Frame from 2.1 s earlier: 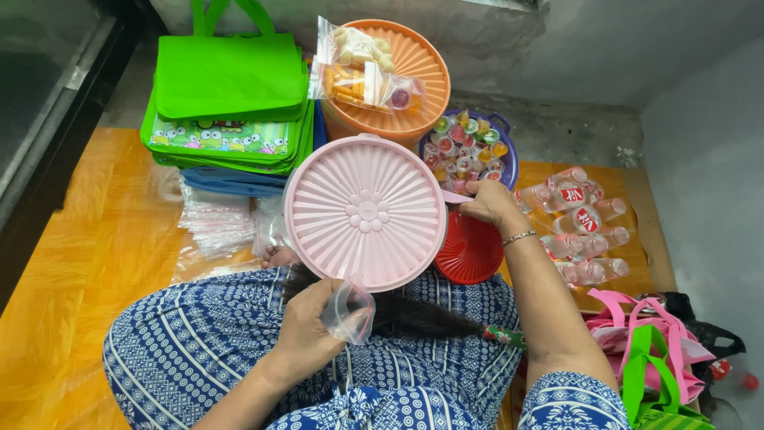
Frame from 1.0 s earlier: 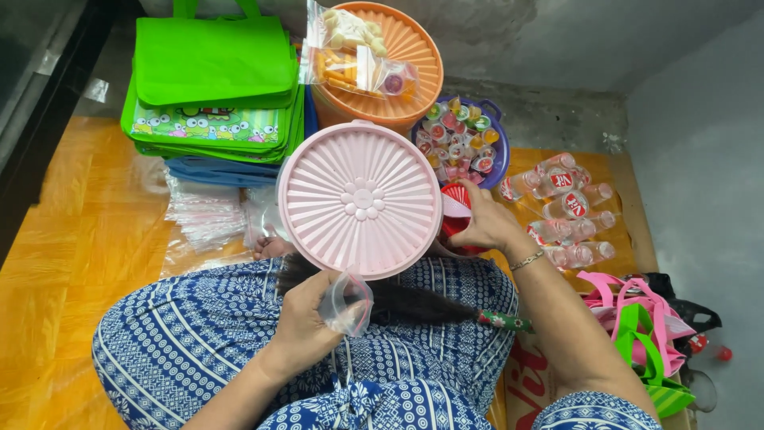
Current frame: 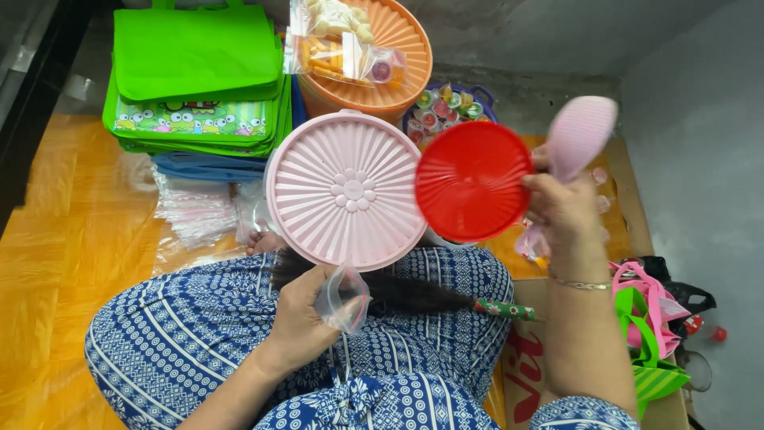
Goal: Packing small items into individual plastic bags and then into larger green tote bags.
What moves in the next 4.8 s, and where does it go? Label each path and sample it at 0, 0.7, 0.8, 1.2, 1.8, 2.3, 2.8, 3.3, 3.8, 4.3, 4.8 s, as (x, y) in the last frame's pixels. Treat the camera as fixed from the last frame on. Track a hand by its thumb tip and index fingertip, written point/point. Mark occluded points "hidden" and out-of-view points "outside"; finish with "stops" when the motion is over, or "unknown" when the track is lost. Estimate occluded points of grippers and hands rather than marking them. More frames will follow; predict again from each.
small red lid: (473, 180) (354, 198) stops
pink plastic rice paddle: (574, 149) (480, 187) (474, 193) (473, 195) (514, 222) (459, 190) (472, 199) (471, 208) (465, 222) (458, 229) (458, 230)
small clear zip bag: (343, 300) (350, 303) (356, 304) (351, 303) (344, 308) (348, 310) (349, 304) (346, 302) (349, 305) (349, 307) (354, 312)
left hand: (368, 299)/(363, 290) (375, 305)/(369, 289) (381, 307)/(375, 289) (378, 306)/(371, 290) (369, 311)/(359, 296) (371, 312)/(363, 299) (373, 309)/(362, 299) (371, 306)/(363, 291) (373, 310)/(365, 295) (372, 312)/(364, 295) (378, 318)/(370, 301)
right hand: (523, 182)/(532, 167) (488, 193)/(497, 199) (485, 196)/(492, 200) (488, 202)/(491, 206) (471, 204)/(472, 204) (474, 200)/(472, 205) (498, 203)/(488, 202) (486, 206)/(488, 209) (481, 215)/(482, 221) (468, 228)/(469, 221) (469, 227)/(467, 222)

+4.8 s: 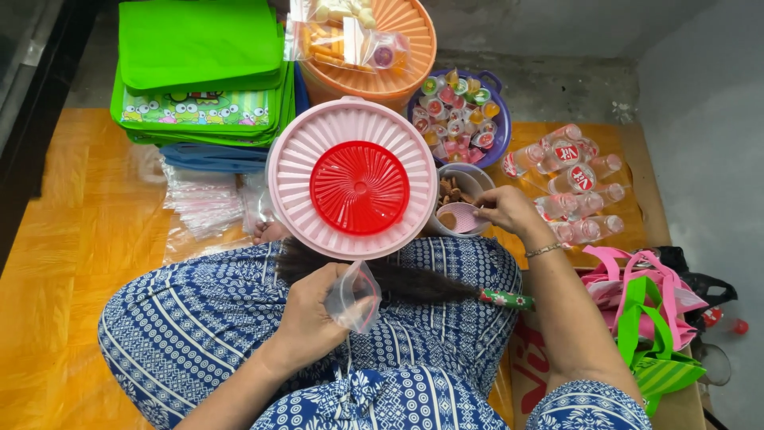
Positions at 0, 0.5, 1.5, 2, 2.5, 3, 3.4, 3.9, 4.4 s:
pink plastic rice paddle: (463, 217) (491, 189) (376, 255) (365, 264) (366, 241) (350, 264) (375, 244) (434, 226) (409, 226)
small clear zip bag: (353, 297) (359, 269) (366, 252) (341, 283) (335, 248) (322, 261) (349, 251) (340, 225) (359, 239)
round brown cookie: (448, 221) (470, 187) (352, 263) (338, 282) (331, 255) (310, 283) (317, 274) (323, 265) (328, 258)
left hand: (378, 304)/(369, 287) (367, 267)/(348, 243) (389, 296)/(352, 214) (354, 259)/(352, 229) (263, 266)/(286, 196) (297, 284)/(309, 210) (317, 273)/(341, 246) (310, 236)/(319, 230) (374, 282)/(295, 185)
right hand: (474, 214)/(472, 210) (504, 193)/(500, 184) (388, 239)/(382, 233) (388, 252)/(356, 211) (397, 228)/(394, 221) (395, 259)/(375, 243) (424, 239)/(405, 220) (465, 233)/(458, 203) (440, 223)/(425, 201)

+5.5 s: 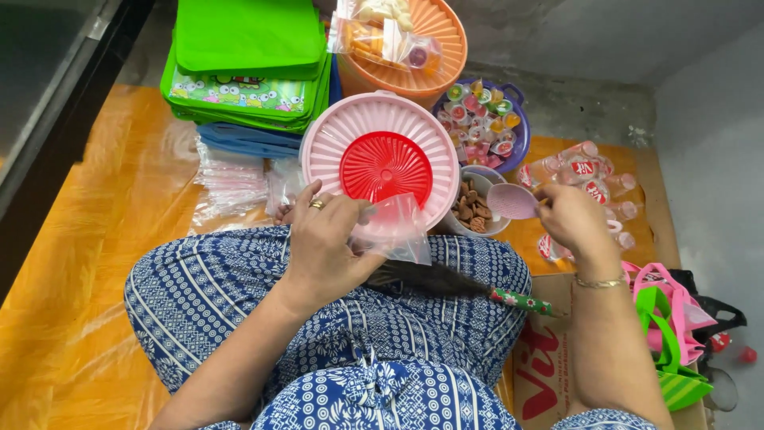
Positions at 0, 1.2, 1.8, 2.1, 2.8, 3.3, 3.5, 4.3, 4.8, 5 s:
pink plastic rice paddle: (518, 202) (480, 210) (518, 208) (504, 245) (444, 245) (439, 259) (436, 256) (424, 241) (426, 252) (428, 253)
small clear zip bag: (393, 231) (387, 246) (390, 249) (383, 254) (385, 256) (394, 268) (392, 269) (397, 278) (408, 288) (403, 292)
round brown cookie: hidden (464, 209) (494, 205) (472, 255) (424, 258) (426, 271) (425, 267) (387, 258) (395, 262) (397, 264)
left hand: (388, 243)/(371, 213) (395, 263)/(370, 231) (395, 263)/(378, 242) (391, 271)/(372, 249) (388, 277)/(355, 266) (396, 295)/(370, 273) (401, 308)/(405, 247) (384, 279)/(401, 253) (396, 284)/(407, 257) (381, 300)/(405, 244)
right hand: (538, 206)/(534, 202) (494, 214)/(494, 208) (540, 215)/(531, 207) (536, 243)/(516, 226) (474, 234)/(455, 224) (461, 240)/(446, 235) (460, 237)/(446, 230) (440, 218)/(458, 225) (441, 236)/(456, 234) (445, 236)/(455, 231)

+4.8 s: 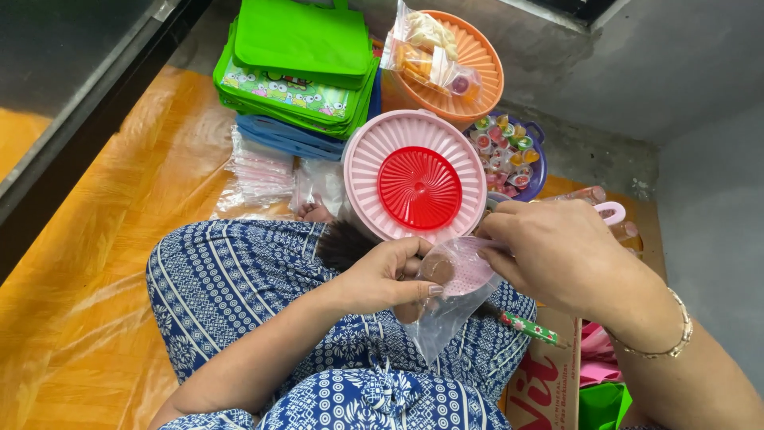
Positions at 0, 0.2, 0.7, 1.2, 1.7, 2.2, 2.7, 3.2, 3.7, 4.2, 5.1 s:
pink plastic rice paddle: (469, 264) (470, 265) (455, 254) (460, 252) (454, 240) (473, 249) (485, 239) (467, 236) (465, 233) (456, 230) (447, 217)
small clear zip bag: (446, 296) (444, 298) (428, 264) (422, 261) (421, 250) (441, 247) (461, 238) (452, 233) (453, 231) (448, 225) (436, 212)
round brown cookie: (408, 311) (409, 318) (386, 284) (391, 280) (382, 249) (410, 232) (411, 228) (411, 224) hidden hidden (399, 195)
round brown cookie: (437, 270) (438, 272) (427, 256) (434, 254) (431, 244) (450, 254) (457, 249) (435, 244) (436, 246) (423, 239) (412, 221)
left hand: (438, 290)/(447, 267) (424, 303)/(449, 254) (413, 270)/(432, 253) (404, 303)/(421, 254) (393, 268)/(399, 242) (411, 256)/(423, 221) (427, 225)/(446, 199) (422, 250)/(443, 218) (421, 229)/(443, 195) (423, 201)/(442, 176) (380, 162)/(399, 183)
right hand: (486, 251)/(499, 251) (489, 252)/(498, 248) (471, 250)/(466, 237) (479, 244)/(474, 233) (474, 238)/(471, 227) (495, 236)/(495, 231) (510, 228)/(533, 231) (489, 235)/(490, 222) (497, 233)/(493, 218) (485, 226)/(483, 216) (469, 229)/(474, 217)

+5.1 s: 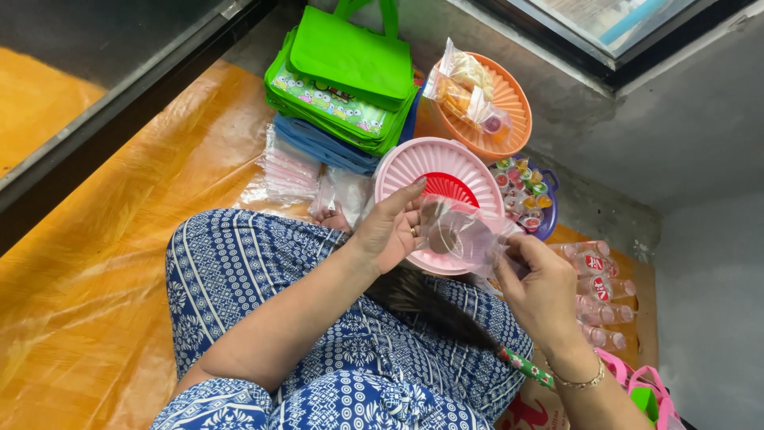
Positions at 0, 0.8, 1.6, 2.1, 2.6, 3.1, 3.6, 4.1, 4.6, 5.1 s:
pink plastic rice paddle: (474, 240) (483, 220) (533, 215) (572, 198) (513, 209) (563, 226) (561, 217) (522, 228) (534, 214) (528, 221)
small clear zip bag: (466, 233) (469, 217) (464, 209) (501, 202) (475, 207) (505, 210) (508, 194) (484, 193) (482, 202) (478, 213)
round brown cookie: (432, 211) (436, 202) (429, 200) (451, 205) (448, 196) (461, 212) (465, 176) (443, 190) (439, 192) (440, 221)
round brown cookie: (441, 238) hidden (451, 233) (473, 229) (460, 227) (484, 233) (480, 214) (457, 211) (454, 223) (450, 237)
left hand: (421, 177)/(432, 200) (465, 231)/(464, 214) (461, 225)/(460, 205) (463, 219)/(474, 204) (462, 207)/(471, 197) (466, 235)/(477, 205) (454, 195)/(474, 195) (478, 222)/(468, 197) (452, 198)/(457, 191) (456, 205)/(459, 202)
right hand: (495, 255)/(501, 244) (515, 217)/(522, 218) (501, 241)/(518, 216) (529, 219)/(543, 220) (472, 230)/(482, 216) (531, 221)/(549, 228) (542, 202)/(574, 236) (518, 212)/(524, 226) (533, 225)/(532, 224) (514, 228)/(525, 230)

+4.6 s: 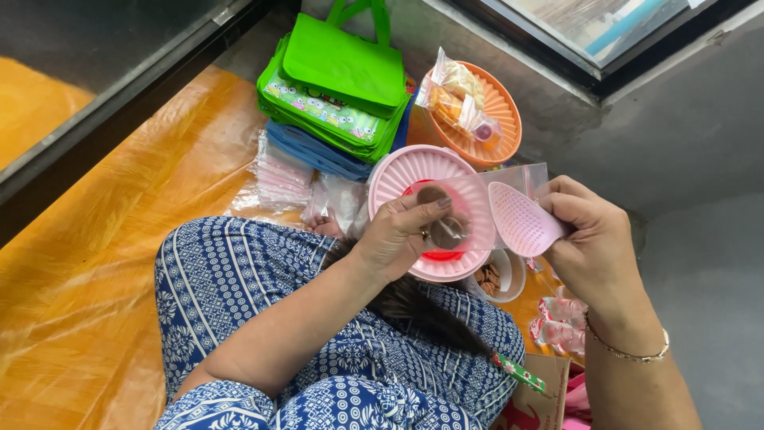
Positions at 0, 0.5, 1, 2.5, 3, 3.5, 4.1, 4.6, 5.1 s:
pink plastic rice paddle: (525, 221) (520, 228) (485, 292) (506, 255) (497, 257) (494, 260) (490, 258) (489, 261) (498, 271)
small clear zip bag: (475, 209) (471, 220) (480, 238) (474, 226) (469, 225) (474, 233) (473, 241) (469, 242) (464, 240)
round brown cookie: (432, 199) (434, 228) hidden hidden hidden hidden hidden hidden hidden
left hand: (446, 206)/(450, 199) (450, 213)/(452, 209) (497, 273)/(487, 214) (490, 232)/(480, 213) (482, 230)/(473, 215) (489, 237)/(479, 224) (486, 244)/(479, 232) (482, 248)/(477, 233) (477, 247)/(472, 230)
right hand: (525, 232)/(524, 231) (507, 235)/(518, 237) (487, 270)/(495, 269) (521, 266)/(518, 263) (510, 264)/(507, 265) (506, 268)/(505, 270) (494, 266)/(495, 262) (498, 266)/(496, 262) (508, 275)/(507, 274)

